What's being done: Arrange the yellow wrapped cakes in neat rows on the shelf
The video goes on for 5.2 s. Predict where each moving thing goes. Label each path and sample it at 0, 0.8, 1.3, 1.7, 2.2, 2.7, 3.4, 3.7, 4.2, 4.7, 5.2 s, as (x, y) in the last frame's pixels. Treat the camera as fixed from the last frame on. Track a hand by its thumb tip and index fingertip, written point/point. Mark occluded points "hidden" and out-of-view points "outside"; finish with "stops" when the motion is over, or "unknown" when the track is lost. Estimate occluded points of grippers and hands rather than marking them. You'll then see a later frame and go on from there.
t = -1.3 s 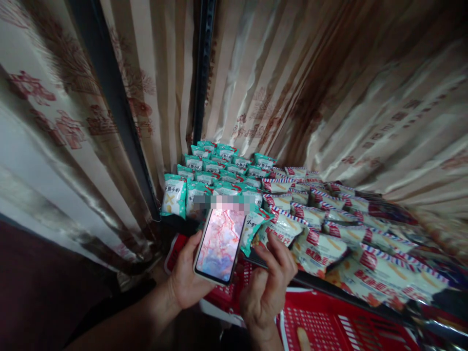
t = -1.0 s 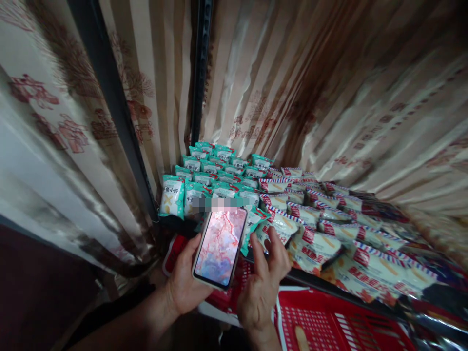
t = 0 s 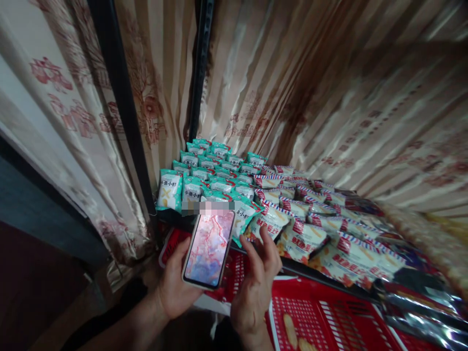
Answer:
smartphone: (209, 245) (215, 239) (219, 236) (216, 234) (203, 240) (205, 245) (204, 246) (204, 243) (206, 238) (205, 232) (203, 232)
left hand: (195, 237)/(215, 239) (200, 232)/(219, 233) (205, 228)/(223, 231) (200, 227)/(221, 231) (188, 233)/(208, 236) (188, 237)/(207, 238) (189, 235)/(211, 236) (188, 233)/(212, 234) (188, 231)/(211, 229) (188, 226)/(212, 225) (186, 226)/(210, 224)
right hand: (252, 283)/(244, 239) (246, 280)/(228, 255) (237, 268)/(237, 232) (231, 275)/(225, 242) (234, 280)/(220, 250) (217, 280)/(205, 255) (242, 259)/(267, 235) (243, 258)/(265, 233) (242, 258)/(255, 231) (240, 258)/(249, 229) (238, 259)/(244, 231)

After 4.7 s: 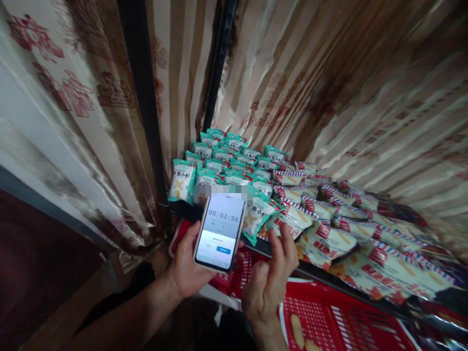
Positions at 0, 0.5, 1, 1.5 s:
smartphone: (221, 230) (219, 230) (215, 240) (208, 245)
left hand: (203, 222)/(229, 223) (201, 222)/(227, 222) (196, 233)/(218, 231) (190, 238)/(214, 235)
right hand: (262, 262)/(275, 232) (260, 264)/(269, 233) (258, 284)/(261, 248) (249, 294)/(245, 257)

